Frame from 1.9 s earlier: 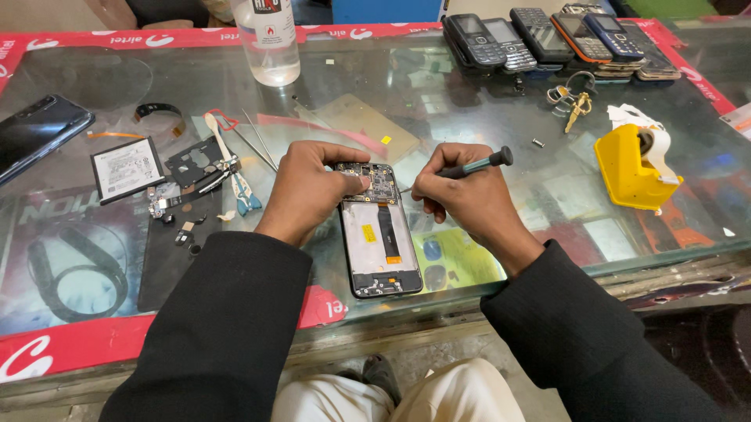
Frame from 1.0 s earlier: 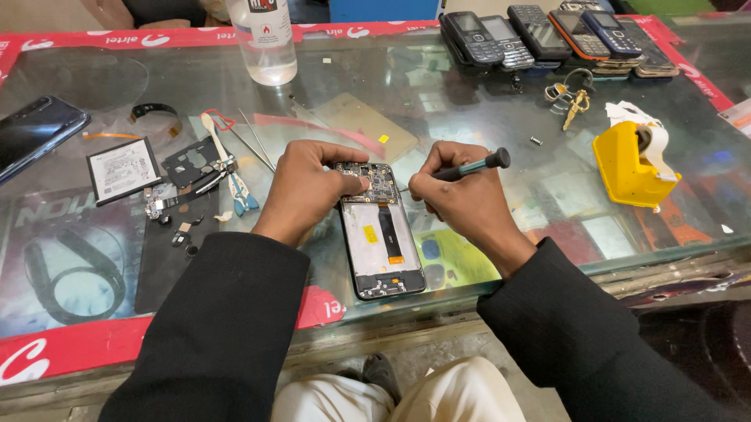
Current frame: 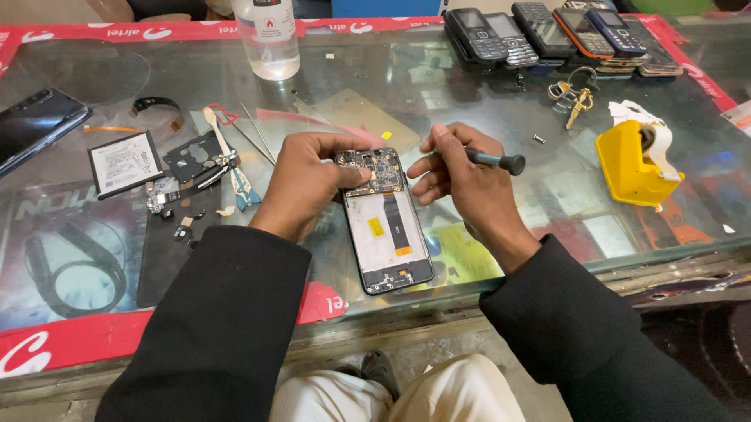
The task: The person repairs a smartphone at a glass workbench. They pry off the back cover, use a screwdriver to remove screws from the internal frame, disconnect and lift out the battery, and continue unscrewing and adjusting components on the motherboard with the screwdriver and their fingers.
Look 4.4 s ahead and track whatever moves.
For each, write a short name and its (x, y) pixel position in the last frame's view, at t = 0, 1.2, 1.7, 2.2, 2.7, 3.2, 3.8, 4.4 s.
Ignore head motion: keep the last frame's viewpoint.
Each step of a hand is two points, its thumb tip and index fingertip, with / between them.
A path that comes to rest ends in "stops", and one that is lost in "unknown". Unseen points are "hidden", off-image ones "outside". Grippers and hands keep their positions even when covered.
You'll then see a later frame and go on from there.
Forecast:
opened smartphone with exposed circuit board: (384, 222) (388, 208) (412, 203) (413, 202) (414, 199) (410, 202) (398, 207) (395, 216)
black and teal precision screwdriver: (475, 156) (455, 159) (464, 158) (470, 157) (473, 161) (469, 163) (480, 152) (472, 156)
left hand: (369, 174)/(371, 147) (372, 165)/(373, 131) (392, 185)/(363, 153) (396, 194)/(364, 160) (363, 158)/(365, 140) (381, 177)/(374, 135) (380, 181)/(377, 139) (382, 184)/(384, 145)
right hand: (435, 140)/(430, 149) (409, 185)/(433, 161) (428, 167)/(447, 159) (428, 168)/(454, 160) (422, 162)/(452, 158) (413, 163)/(447, 159) (434, 152)/(460, 149) (424, 161)/(456, 152)

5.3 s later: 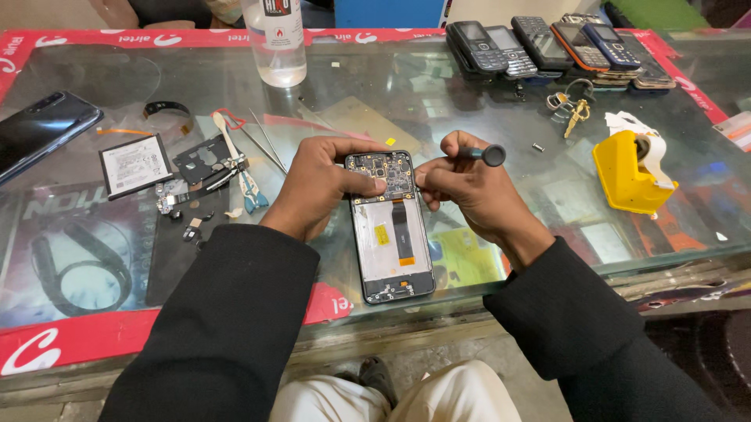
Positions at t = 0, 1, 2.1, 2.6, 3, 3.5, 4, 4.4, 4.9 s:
opened smartphone with exposed circuit board: (391, 226) (388, 218) (394, 250) (333, 237) (342, 236) (306, 236) (340, 236) (359, 243) (367, 242)
black and teal precision screwdriver: (467, 154) (464, 146) (426, 163) (407, 160) stops
thin metal pry tool: hidden hidden (311, 168) hidden hidden hidden (375, 222) (413, 261) (463, 242)
left hand: (379, 189)/(390, 154) (375, 177)/(383, 145) (375, 209)/(371, 177) (303, 190)/(313, 145) (307, 187)/(317, 146) (269, 190)/(279, 141) (304, 189)/(316, 144) (335, 194)/(347, 164) (344, 189)/(353, 165)
right hand: (425, 174)/(450, 155) (425, 165)/(448, 146) (460, 160)/(453, 129) (407, 184)/(398, 144) (412, 173)/(405, 137) (332, 250)/(314, 224) (387, 276)/(389, 258) (448, 302)/(421, 282) (498, 265)/(460, 240)

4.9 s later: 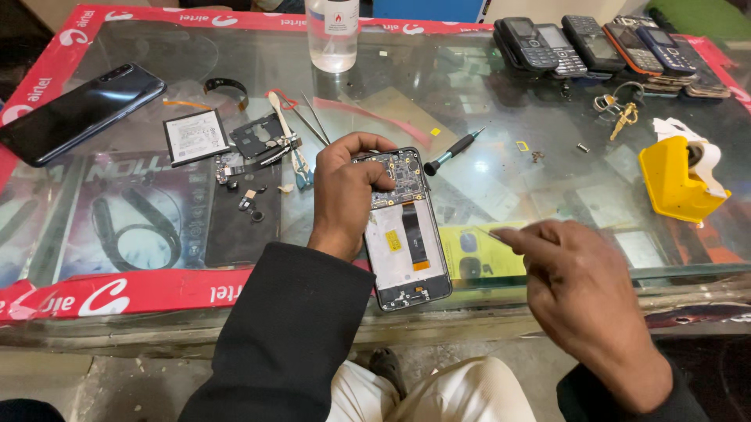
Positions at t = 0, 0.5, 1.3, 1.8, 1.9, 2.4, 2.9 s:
thin metal pry tool: (499, 237) (447, 191) (430, 195) (430, 195) (429, 194) (422, 194) hidden
left hand: (384, 176)/(395, 153) (381, 169)/(387, 151) (377, 167)/(386, 150) (374, 169)/(383, 151) (374, 167)/(383, 150) (374, 169)/(383, 151) (369, 174)/(385, 140)
right hand: (533, 262)/(497, 234) (453, 198)/(449, 183) (442, 212)/(432, 189) (445, 214)/(433, 191) (443, 215)/(431, 191) (431, 218)/(424, 188) (439, 184)/(427, 200)

